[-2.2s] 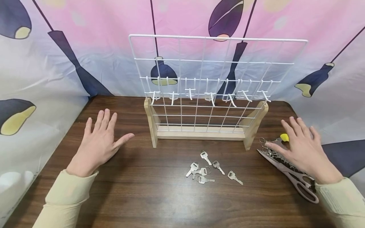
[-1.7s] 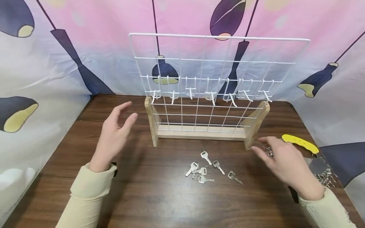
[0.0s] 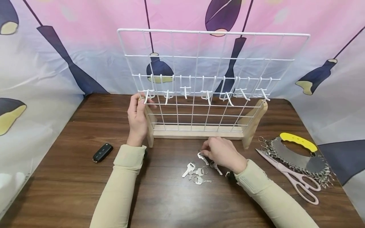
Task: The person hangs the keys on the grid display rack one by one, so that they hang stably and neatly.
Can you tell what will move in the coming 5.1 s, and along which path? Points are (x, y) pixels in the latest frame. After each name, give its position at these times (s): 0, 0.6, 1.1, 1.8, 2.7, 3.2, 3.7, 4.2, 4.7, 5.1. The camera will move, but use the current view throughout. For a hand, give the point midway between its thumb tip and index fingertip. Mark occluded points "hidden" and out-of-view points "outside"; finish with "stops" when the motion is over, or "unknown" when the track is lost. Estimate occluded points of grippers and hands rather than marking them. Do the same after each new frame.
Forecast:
silver key with ring: (203, 158) (203, 158) (203, 158) (193, 152) (171, 136) (153, 127) (142, 117) (143, 115) (145, 112) (147, 110)
right hand: (197, 153) (196, 154) (196, 153) (190, 151) (166, 133) (148, 122) (141, 111) (142, 107) stops

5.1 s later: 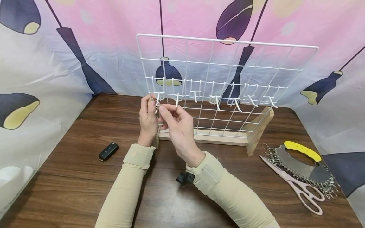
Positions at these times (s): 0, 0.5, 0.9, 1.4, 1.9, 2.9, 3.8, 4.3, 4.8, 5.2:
silver key with ring: (193, 172) (193, 172) (193, 172) (193, 172) (192, 173) (192, 173) (190, 162) (183, 141) (181, 130) (178, 122)
right hand: (156, 108) (167, 118) (186, 132) (192, 158) (192, 166) (192, 167) (185, 161) (180, 140) (179, 127) (177, 119)

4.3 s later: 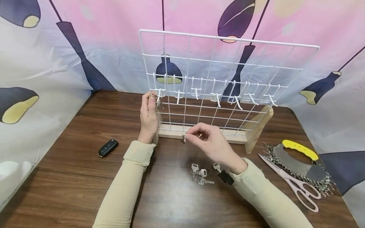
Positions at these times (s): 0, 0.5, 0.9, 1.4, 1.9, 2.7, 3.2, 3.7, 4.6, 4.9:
silver key with ring: (183, 139) (182, 128) (179, 120) (176, 112) (176, 111) (178, 111) (177, 107) stops
right hand: (181, 137) (180, 124) (178, 117) (175, 110) (174, 108) (174, 107) (182, 112) (195, 137) (203, 170) (205, 170)

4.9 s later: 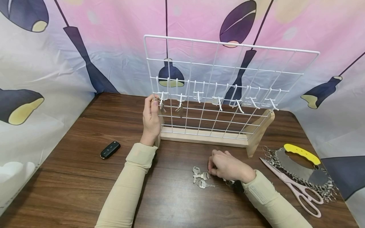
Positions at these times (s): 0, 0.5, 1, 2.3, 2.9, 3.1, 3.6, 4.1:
silver key with ring: (202, 176) (202, 176) (200, 177) (204, 159) (202, 145) (201, 143) (196, 132) (194, 126)
right hand: (206, 173) (207, 174) (208, 173) (205, 154) (201, 142) (199, 139) (196, 126) (193, 118)

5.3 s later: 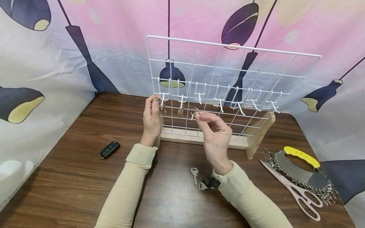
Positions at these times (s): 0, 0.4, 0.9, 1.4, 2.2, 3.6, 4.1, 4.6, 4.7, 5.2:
silver key with ring: (194, 116) (196, 114) (199, 111) (198, 109) stops
silver key with ring: (194, 175) (194, 175) (194, 175) (194, 175) (194, 175) (196, 174) (198, 174) (199, 167) (198, 167) (199, 174)
right hand: (194, 119) (197, 117) (199, 115) (199, 114) (188, 156) (189, 173) (190, 171) (192, 166) (193, 165) (195, 167)

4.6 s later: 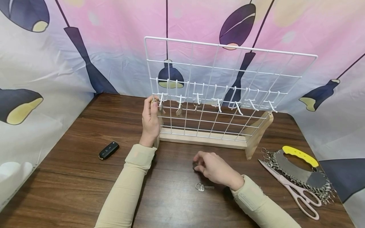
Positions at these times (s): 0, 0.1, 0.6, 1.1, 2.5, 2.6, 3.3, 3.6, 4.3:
silver key with ring: (197, 167) (196, 167) (198, 174) (198, 166) (212, 133) (212, 131) (217, 124) (217, 123) (218, 121)
right hand: (191, 166) (192, 165) (194, 167) (195, 162) (211, 127) (213, 125) (220, 117) stops

